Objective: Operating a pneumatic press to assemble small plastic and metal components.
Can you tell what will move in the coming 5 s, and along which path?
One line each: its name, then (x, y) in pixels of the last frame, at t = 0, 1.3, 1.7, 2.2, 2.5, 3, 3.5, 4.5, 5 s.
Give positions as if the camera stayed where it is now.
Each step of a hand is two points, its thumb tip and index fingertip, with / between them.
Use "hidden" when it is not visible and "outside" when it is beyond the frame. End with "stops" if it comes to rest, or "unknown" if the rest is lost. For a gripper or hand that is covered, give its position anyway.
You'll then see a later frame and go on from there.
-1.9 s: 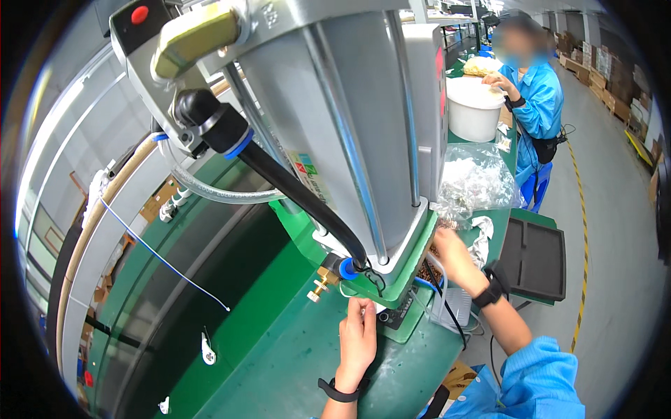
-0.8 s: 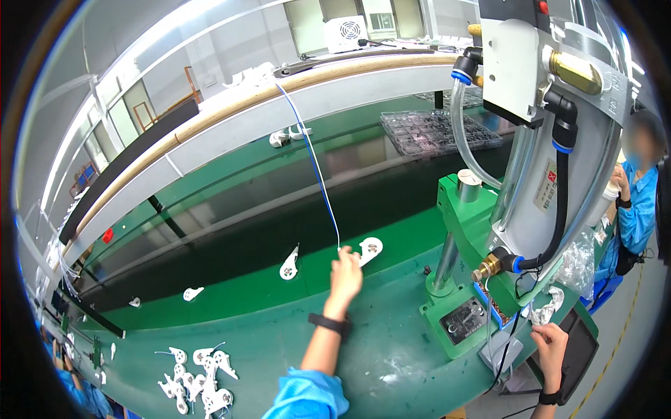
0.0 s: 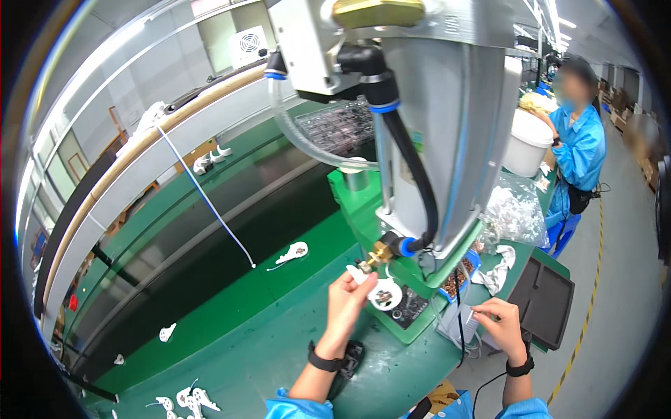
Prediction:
white plastic housing with wire: (381, 291) (384, 293) (387, 291) (385, 290) (386, 291) (388, 290) (374, 290) (373, 295) (398, 291)
left hand: (375, 275)/(372, 275) (391, 288)/(385, 293) (385, 282)/(385, 289) (387, 282)/(388, 290) (389, 283)/(388, 289) (390, 282)/(390, 289) (385, 283)/(387, 286) (381, 291)/(375, 294) (380, 282)/(381, 291)
right hand: (477, 317)/(477, 309) (454, 298)/(453, 293) (468, 281)/(466, 273) (429, 288)/(431, 275) (418, 290)/(421, 277) (426, 300)/(420, 283) (462, 283)/(463, 270) (437, 267)/(438, 261) (457, 283)/(459, 276)

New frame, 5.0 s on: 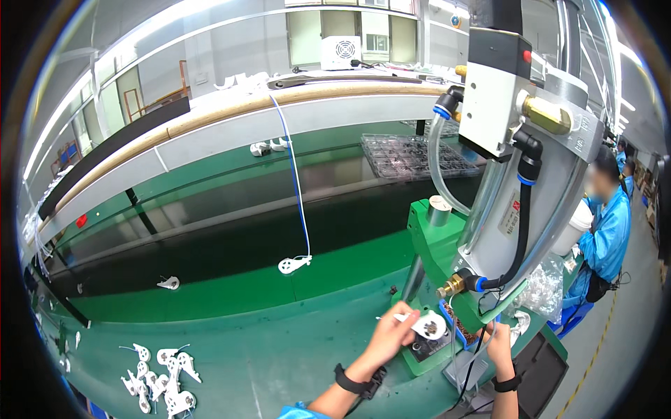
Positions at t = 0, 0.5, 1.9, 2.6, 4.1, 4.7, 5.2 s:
white plastic housing with wire: (427, 325) (341, 252) (341, 252) hidden hidden hidden hidden
white plastic housing with wire: (291, 265) (303, 254) (440, 329) (436, 327) (432, 326) stops
left hand: (416, 312)/(414, 320) (315, 265)/(306, 251) (423, 321)/(417, 331) (433, 328)/(425, 330) (428, 318)/(423, 315) (424, 321)/(416, 320) (420, 314)/(416, 315)
right hand: (476, 334)/(479, 328) (502, 345)/(501, 343) (496, 371)/(496, 367) (491, 355)/(491, 351) (449, 328)/(455, 317) (476, 349)/(486, 331) (459, 326)/(464, 317)

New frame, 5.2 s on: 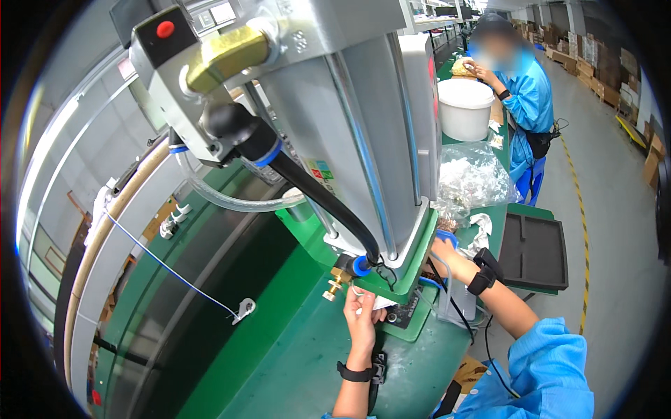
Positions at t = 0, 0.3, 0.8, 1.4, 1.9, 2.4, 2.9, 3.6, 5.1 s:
white plastic housing with wire: (380, 302) (380, 302) (307, 294) (296, 261) (296, 261) hidden hidden hidden hidden
white plastic housing with wire: (244, 309) (244, 309) (244, 309) (270, 284) (297, 311) (393, 296) (392, 298) stops
left hand: (369, 292)/(367, 295) (373, 292)/(368, 292) (288, 295)/(293, 296) (267, 291)/(265, 289) (292, 319)/(289, 313) (378, 297)/(374, 292) (380, 302)/(378, 296) stops
right hand: (423, 268)/(422, 258) (423, 264)/(420, 258) (435, 262)/(435, 256) (447, 262)/(448, 259) (445, 270)/(444, 263) (453, 283)/(452, 276) (454, 285)/(455, 278) (446, 281)/(443, 277) (446, 268)/(444, 249)

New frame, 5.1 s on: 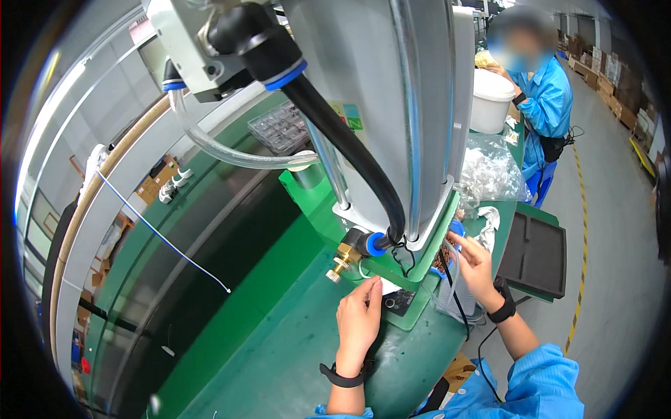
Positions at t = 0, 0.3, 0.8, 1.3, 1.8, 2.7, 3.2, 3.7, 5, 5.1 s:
white plastic housing with wire: (386, 286) (386, 288) (390, 285) (350, 276) (264, 240) (264, 240) (264, 240) (264, 240) hidden hidden
white plastic housing with wire: (168, 351) (168, 351) (168, 351) (168, 351) (168, 351) (168, 351) (208, 302) (334, 290) (392, 294) (392, 293)
left hand: (379, 287)/(377, 283) (376, 286)/(375, 285) (378, 286)/(378, 282) (309, 287)/(315, 281) (225, 374)/(215, 387) (280, 334)/(283, 326) (214, 301)/(210, 294) (328, 282)/(328, 269) (380, 290)/(373, 284) (381, 291)/(373, 283)
right hand: (449, 257)/(450, 237) (447, 266)/(445, 253) (420, 255)/(421, 240) (434, 253)/(433, 246) (444, 241)/(447, 236) (465, 257)/(462, 254) (470, 271)/(471, 265) (463, 277)/(461, 270) (446, 269)/(445, 264) (444, 269)/(443, 263)

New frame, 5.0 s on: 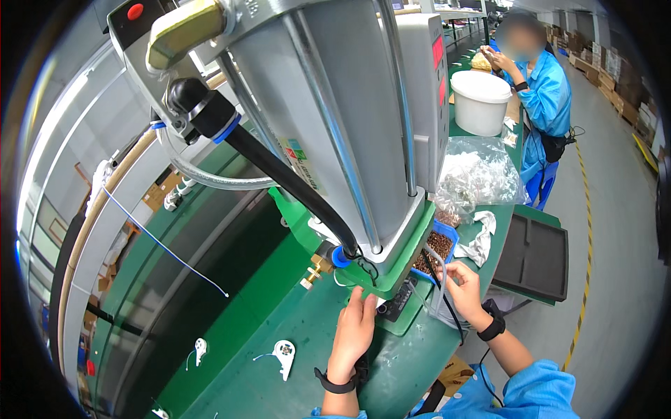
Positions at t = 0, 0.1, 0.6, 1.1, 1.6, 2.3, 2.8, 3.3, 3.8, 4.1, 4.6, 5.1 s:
white plastic housing with wire: (377, 302) (377, 300) (374, 298) (373, 297) (372, 297) (372, 299) (298, 275) (277, 249) (277, 249) (277, 249) hidden hidden
white plastic housing with wire: (200, 350) (200, 350) (200, 350) (200, 350) (200, 350) (200, 350) (200, 350) (252, 282) (268, 272) (370, 300) (383, 300) (390, 298)
left hand: (372, 297)/(367, 290) (373, 297)/(367, 289) (374, 296)/(367, 283) (377, 296)/(370, 283) (376, 298)/(368, 284) (377, 296)/(369, 282) (306, 278)/(301, 266) (259, 291)/(248, 278) (266, 283)/(261, 275) (354, 285)/(362, 285) (374, 285)/(370, 284) (368, 287)/(366, 289)
right hand: (441, 275)/(440, 270) (438, 275)/(438, 270) (412, 280)/(409, 272) (400, 284)/(393, 256) (442, 275)/(441, 261) (411, 259)/(412, 250) (419, 253)/(423, 242) (444, 265)/(447, 261) (457, 272)/(455, 265) (455, 279)/(452, 272) (461, 280)/(458, 273) (461, 280)/(459, 272)

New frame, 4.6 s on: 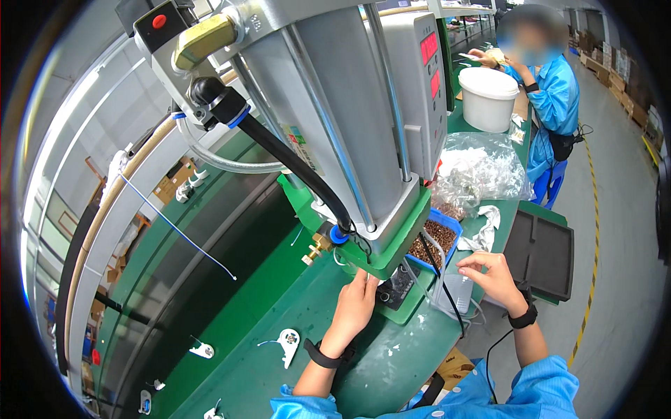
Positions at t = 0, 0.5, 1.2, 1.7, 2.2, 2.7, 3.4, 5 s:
white plastic housing with wire: (377, 280) (385, 279) (366, 279) (369, 278) (370, 278) (370, 277) (376, 279) (301, 227)
white plastic housing with wire: (202, 350) (202, 350) (202, 350) (202, 350) (202, 350) (202, 350) (202, 350) (367, 276)
left hand: (376, 273)/(373, 273) (370, 275)/(369, 278) (368, 280)/(363, 277) (370, 277)/(369, 277) (371, 276)/(372, 274) (371, 276)/(373, 272) (370, 279)/(369, 276) (353, 269)/(349, 261)
right hand: (463, 271)/(460, 265) (462, 272)/(461, 264) (441, 269)/(439, 264) (452, 254)/(449, 246) (402, 274)/(402, 263) (409, 277)/(401, 262) (436, 247)/(434, 235) (456, 260)/(456, 252)

